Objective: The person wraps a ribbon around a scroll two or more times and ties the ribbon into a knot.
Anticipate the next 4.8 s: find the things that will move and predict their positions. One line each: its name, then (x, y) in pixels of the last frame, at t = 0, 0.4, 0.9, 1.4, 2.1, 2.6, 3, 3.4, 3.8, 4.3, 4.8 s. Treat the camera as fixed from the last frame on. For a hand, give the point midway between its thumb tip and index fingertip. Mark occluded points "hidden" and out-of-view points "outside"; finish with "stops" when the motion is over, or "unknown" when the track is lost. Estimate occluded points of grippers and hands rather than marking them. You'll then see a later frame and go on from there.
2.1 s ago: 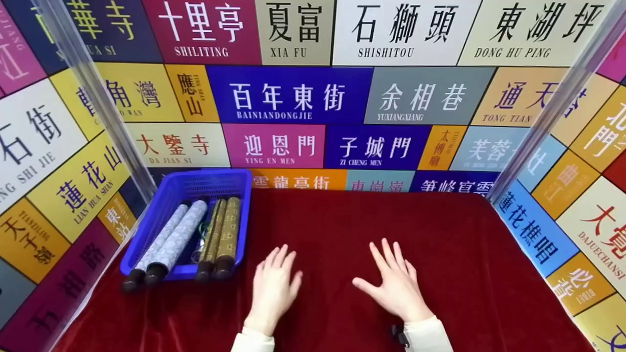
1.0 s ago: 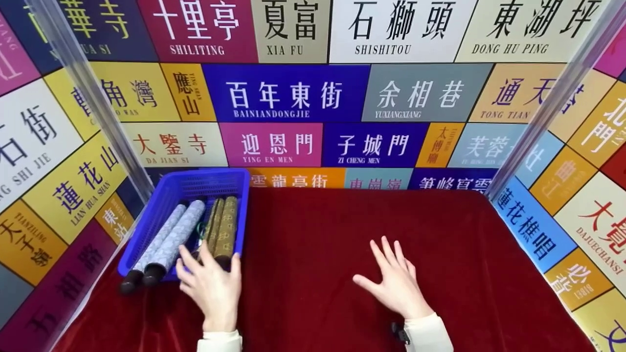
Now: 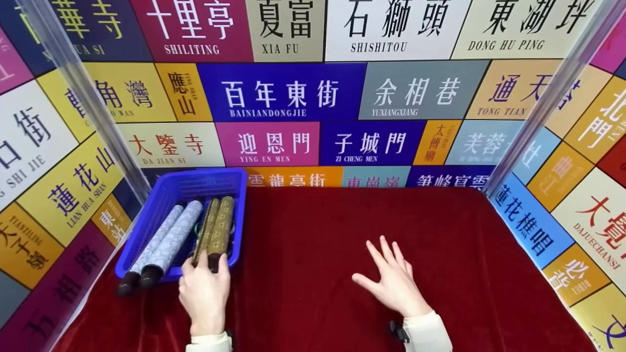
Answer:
gold-brown patterned scroll: (214, 234) (214, 232) (220, 218) (244, 214) (301, 236) (315, 242) (321, 251) (328, 253) stops
left hand: (223, 248) (219, 246) (224, 240) (245, 238) (302, 251) (319, 267) (330, 289) (344, 300) (346, 302) (332, 313) (318, 314)
right hand: (365, 253) (365, 253) (364, 254) (364, 252) (370, 249) (369, 249) (368, 250) (369, 250) (363, 260) (347, 273) (344, 275)

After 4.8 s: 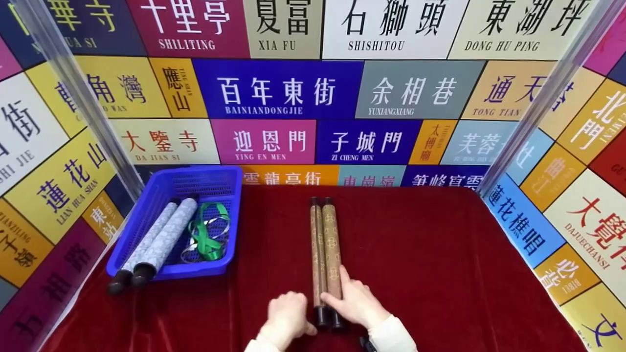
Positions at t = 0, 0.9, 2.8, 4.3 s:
left hand: (313, 313) (236, 253) unknown
right hand: (339, 274) (325, 287) stops

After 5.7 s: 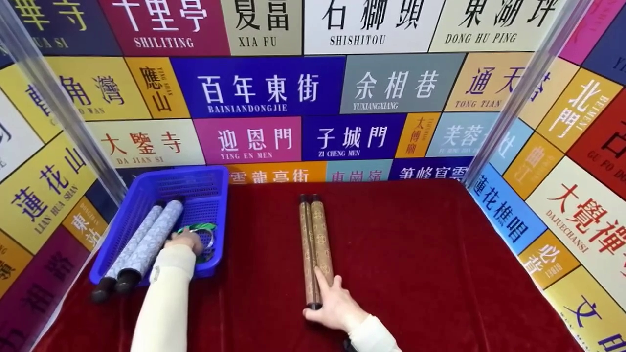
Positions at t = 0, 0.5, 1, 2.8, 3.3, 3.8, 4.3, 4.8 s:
right hand: (317, 284) (317, 284) (317, 284) (317, 283) (317, 284) (316, 283) (317, 281) (327, 262)

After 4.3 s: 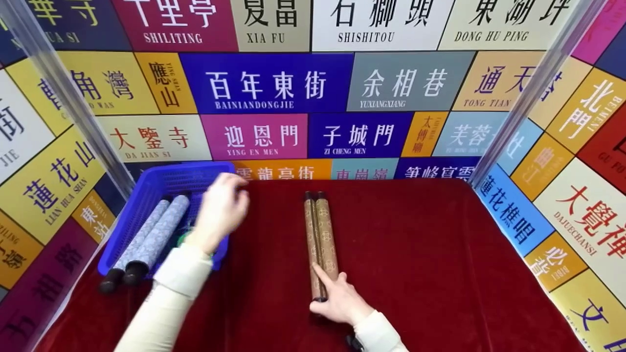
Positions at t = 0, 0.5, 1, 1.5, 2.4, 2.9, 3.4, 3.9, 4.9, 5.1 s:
gold-brown patterned scroll: (321, 247) (325, 241) (327, 232) (326, 235) (308, 247) (309, 249) (309, 255) stops
thin brown ribbon: hidden (245, 238) (264, 241) (270, 244) (280, 248) (281, 248) (279, 242) (284, 232) (323, 238) (324, 241)
left hand: (251, 184) (298, 220) (326, 247) unknown
right hand: (321, 278) (331, 259) (339, 250) (336, 255) (315, 277) (310, 283) (335, 240) (330, 236) (341, 216) (344, 204)

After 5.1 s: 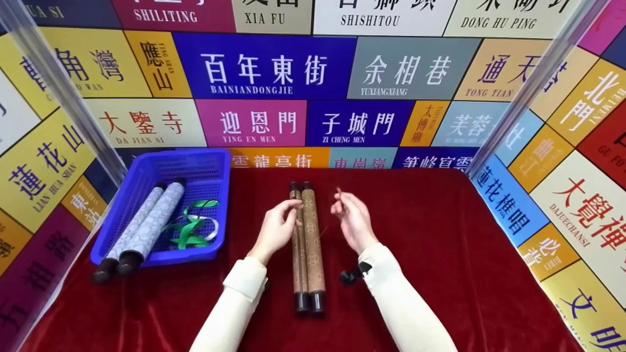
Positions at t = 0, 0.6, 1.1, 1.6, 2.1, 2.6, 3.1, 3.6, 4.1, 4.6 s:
thin brown ribbon: (323, 231) (311, 226) (308, 225) (309, 223) (305, 229) (304, 230) (303, 232) (305, 231) (306, 232) (305, 223)
left hand: (306, 202) (328, 220) (318, 210) (312, 207) (298, 213) (293, 217) (290, 219) (299, 228) (299, 228) (298, 204)
right hand: (344, 194) (317, 197) (318, 220) (324, 205) (337, 183) (337, 181) (343, 183) (344, 189) (348, 191) (340, 202)

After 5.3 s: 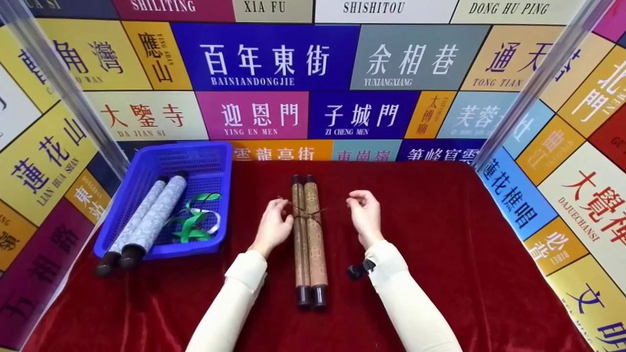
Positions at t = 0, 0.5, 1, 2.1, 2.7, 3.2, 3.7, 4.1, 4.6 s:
left hand: (297, 203) (312, 207) (309, 218) (303, 214) (323, 223) (318, 214) stops
right hand: (354, 194) (330, 208) (336, 193) (341, 173) (298, 193) (300, 198) (320, 214) (316, 221) (317, 220)

